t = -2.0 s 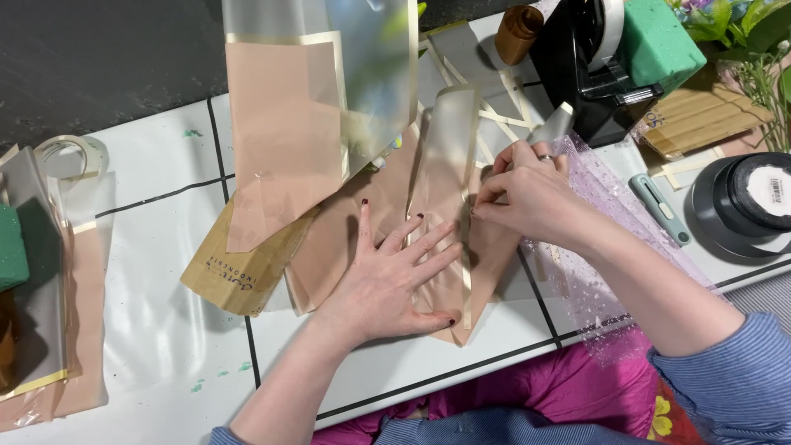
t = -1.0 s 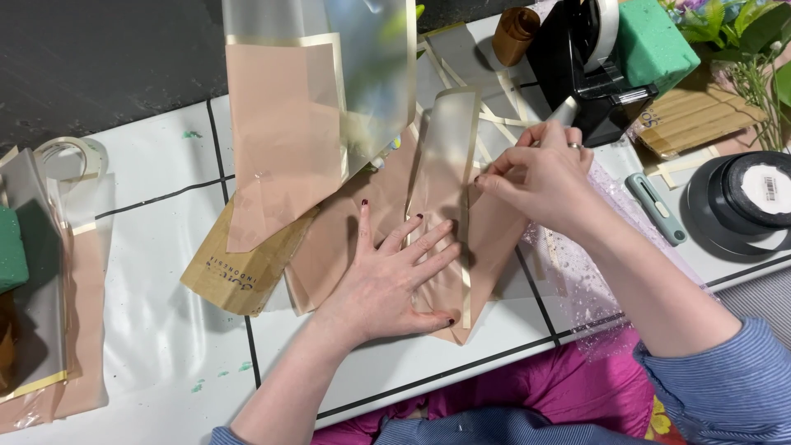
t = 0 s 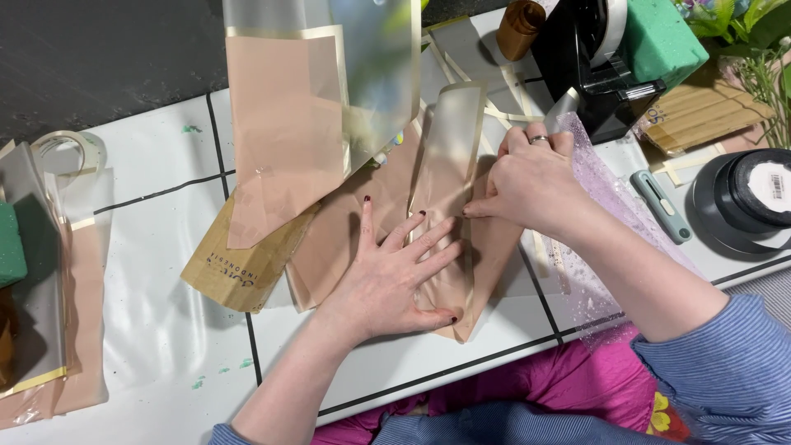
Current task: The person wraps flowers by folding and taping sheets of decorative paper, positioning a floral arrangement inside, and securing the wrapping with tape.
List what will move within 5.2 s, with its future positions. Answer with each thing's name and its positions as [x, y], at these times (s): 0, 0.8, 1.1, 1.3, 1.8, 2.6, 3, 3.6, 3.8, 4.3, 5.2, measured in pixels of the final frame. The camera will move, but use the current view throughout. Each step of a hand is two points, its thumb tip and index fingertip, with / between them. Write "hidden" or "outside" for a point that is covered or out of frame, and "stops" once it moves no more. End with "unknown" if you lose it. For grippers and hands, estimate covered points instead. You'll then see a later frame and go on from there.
purple speckled mesh sheet: [612, 229] [612, 229] [655, 215] [677, 216] [659, 232] stops
piece of clear tape: hidden hidden hidden hidden hidden [627, 80] [636, 105] [623, 133] [617, 143] [461, 282] [456, 280]
left hand: [459, 315]/[460, 247] [457, 314]/[464, 243] [455, 313]/[463, 243] [456, 313]/[464, 243] [456, 314]/[465, 243] [459, 315]/[465, 245] [458, 317]/[464, 245] [454, 324]/[463, 246] [455, 324]/[463, 249] [451, 335]/[454, 249] [447, 335]/[454, 251]
right hand: [457, 211]/[494, 212] [604, 215]/[634, 188] [721, 190]/[740, 181] [708, 194]/[784, 143] [644, 78]/[640, 81] [648, 79]/[650, 99] [640, 109]/[642, 121] [620, 128]/[630, 132] [621, 135]/[631, 145] [463, 289]/[467, 293] [469, 295]/[457, 279]

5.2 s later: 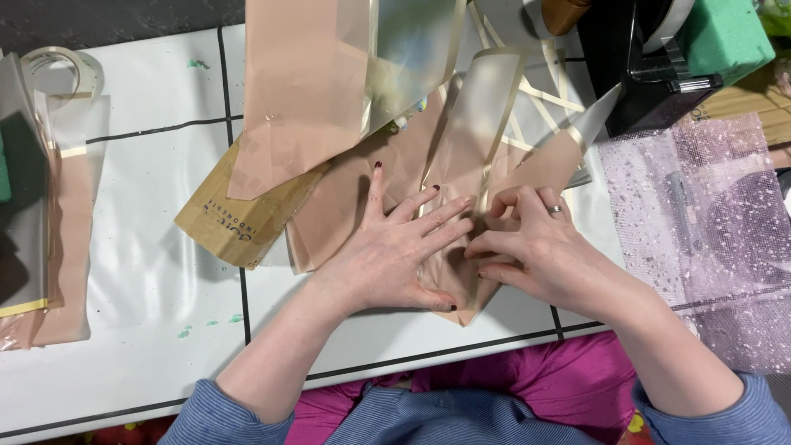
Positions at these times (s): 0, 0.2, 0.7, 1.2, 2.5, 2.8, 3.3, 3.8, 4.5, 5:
folded pink wrapping sheet with translucent gold-edged border: [482, 185] [483, 186] [486, 190] [486, 200] stops
piece of clear tape: hidden hidden hidden hidden hidden [668, 66] [675, 102] [665, 125] [505, 177] [505, 177]
left hand: [453, 307]/[472, 222] [454, 308]/[474, 219] [458, 305]/[478, 224] [476, 257]/[489, 206] [489, 266]/[501, 204] stops
right hand: [481, 270]/[470, 252] [487, 275]/[470, 251] [539, 206]/[523, 177] [526, 205]/[514, 179] [676, 75]/[686, 80] [695, 63]/[709, 86] [687, 104]/[685, 111] [671, 121]/[673, 128] [514, 183]/[516, 181] [518, 179]/[516, 172]

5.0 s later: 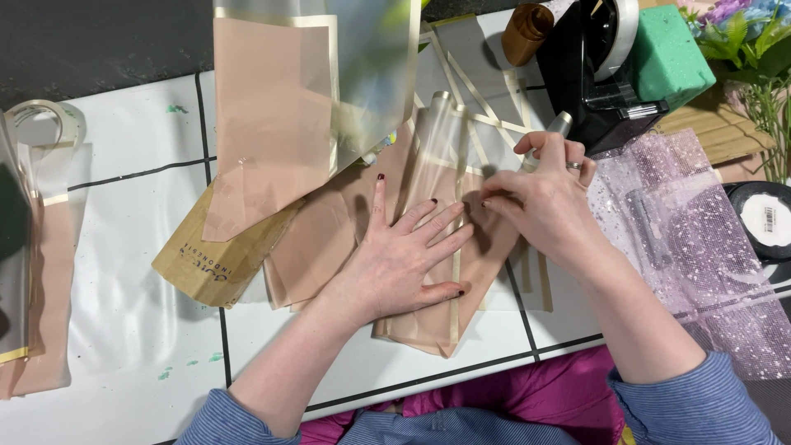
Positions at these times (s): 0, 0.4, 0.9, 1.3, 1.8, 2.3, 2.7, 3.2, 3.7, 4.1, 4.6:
folded pink wrapping sheet with translucent gold-edged border: [460, 225] [460, 228] [479, 236] [499, 191] [559, 133] [563, 134] [557, 132] [549, 135] [396, 137] [283, 211] [283, 221]
flower bouquet with kraft paper base and pink wrap: [287, 129] [287, 129] [287, 129] [287, 129] [287, 129] [308, 144] [328, 145] [316, 170] [285, 199] [265, 117] [265, 116]
piece of clear tape: [478, 198] [580, 120] [580, 120] [580, 120] [580, 120] [580, 120] hidden hidden hidden hidden hidden
left hand: [469, 287]/[472, 229] [459, 272]/[474, 219] [446, 270]/[409, 226] [476, 285]/[463, 237] [170, 197]/[190, 176] [280, 210]/[261, 219] [298, 208]/[268, 200] [315, 243]/[316, 232] [349, 264]/[342, 244] [334, 283]/[348, 252] [351, 284]/[342, 249]
right hand: [491, 199]/[489, 192] [509, 241]/[535, 243] [542, 236]/[540, 232] [527, 320]/[522, 266] [537, 259]/[548, 233] [538, 255]/[551, 236] [530, 249]/[550, 223] [535, 250]/[547, 226] [464, 256]/[473, 254] [391, 298]/[357, 269] [383, 311]/[363, 276]

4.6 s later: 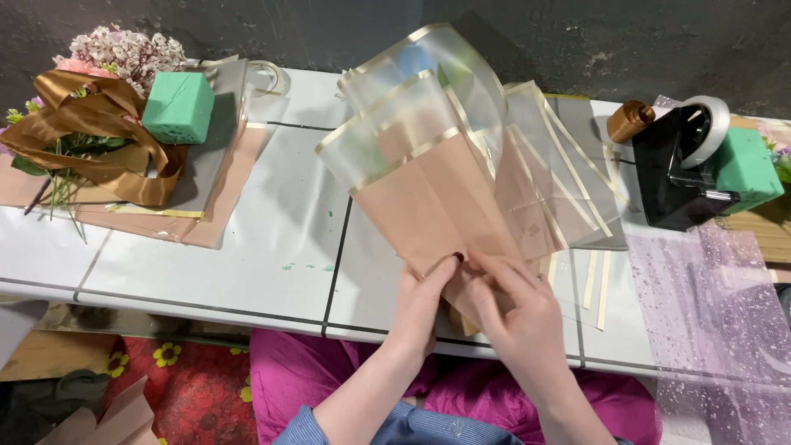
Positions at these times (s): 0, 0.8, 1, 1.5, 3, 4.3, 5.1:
folded pink wrapping sheet with translucent gold-edged border: [423, 195] [431, 200] [428, 199] [426, 192] [413, 197] [407, 202] [410, 210]
flower bouquet with kraft paper base and pink wrap: [457, 117] [455, 115] [454, 112] [459, 118] [445, 132] stops
left hand: [454, 259]/[447, 236] [441, 246]/[425, 227] [429, 238]/[421, 232] [405, 256]/[426, 241] [442, 280]/[396, 228] [465, 338]/[482, 269] [395, 286]/[378, 254]
right hand: [478, 284]/[470, 254] [510, 244]/[504, 246] [502, 245]/[497, 248] [493, 243]/[494, 240] [476, 239]/[478, 237] [451, 174]/[460, 180] [474, 265]/[472, 251]

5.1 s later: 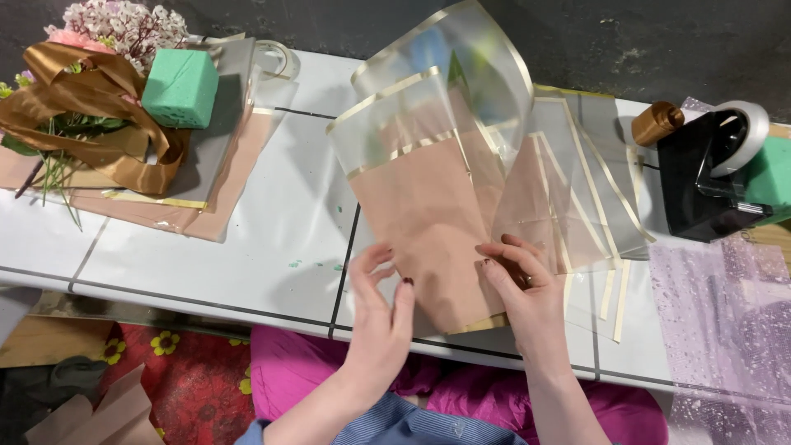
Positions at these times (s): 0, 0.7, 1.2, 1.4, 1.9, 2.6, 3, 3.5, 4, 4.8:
folded pink wrapping sheet with translucent gold-edged border: [420, 204] [419, 197] [498, 171] [491, 175] [477, 174] [482, 173] [487, 174] [484, 175] [469, 178] [480, 181]
flower bouquet with kraft paper base and pink wrap: [470, 130] [482, 125] [590, 149] [576, 155] [556, 154] [553, 157] [553, 164] [551, 163] [540, 160] [551, 152]
left hand: [403, 285]/[385, 250] [440, 273]/[441, 260] [441, 232]/[436, 219] [436, 221]/[432, 215] [410, 206]/[400, 169] [466, 268]/[422, 209] [469, 270]/[425, 208] [475, 270]/[424, 223] [477, 284]/[430, 232] [486, 289]/[429, 231]
right hand: [486, 265]/[484, 251] [488, 262]/[486, 248] [524, 280]/[512, 253] [503, 273]/[498, 241] [480, 272]/[475, 241] [495, 262]/[479, 243] [580, 94]/[609, 83] [567, 73]/[585, 67] [547, 71]/[568, 64] [541, 200]/[536, 194]

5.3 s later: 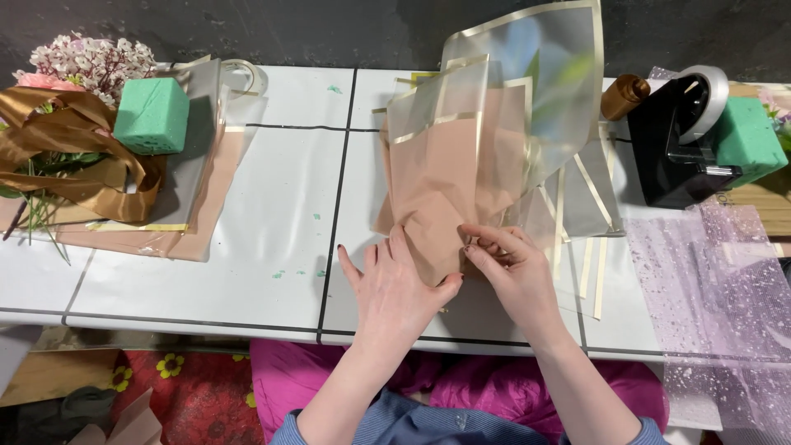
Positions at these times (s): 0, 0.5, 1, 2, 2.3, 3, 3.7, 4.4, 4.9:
folded pink wrapping sheet with translucent gold-edged border: [435, 171] [434, 175] [434, 167] [428, 179] [432, 177] [443, 172] [446, 171] [446, 164] [458, 163]
flower bouquet with kraft paper base and pink wrap: [501, 142] [500, 125] [497, 149] [501, 147] [503, 144] [514, 141] [517, 138] stops
piece of clear tape: hidden hidden hidden hidden [704, 159] [733, 185] [722, 188] [500, 242] [493, 239]
right hand: [466, 250]/[466, 228] [418, 82]/[438, 81] [478, 32]/[478, 30] [712, 162]/[722, 170] [719, 158]/[734, 176] [741, 186]/[732, 189] [723, 187]/[725, 194] [506, 243]/[500, 248] [496, 246]/[494, 237]

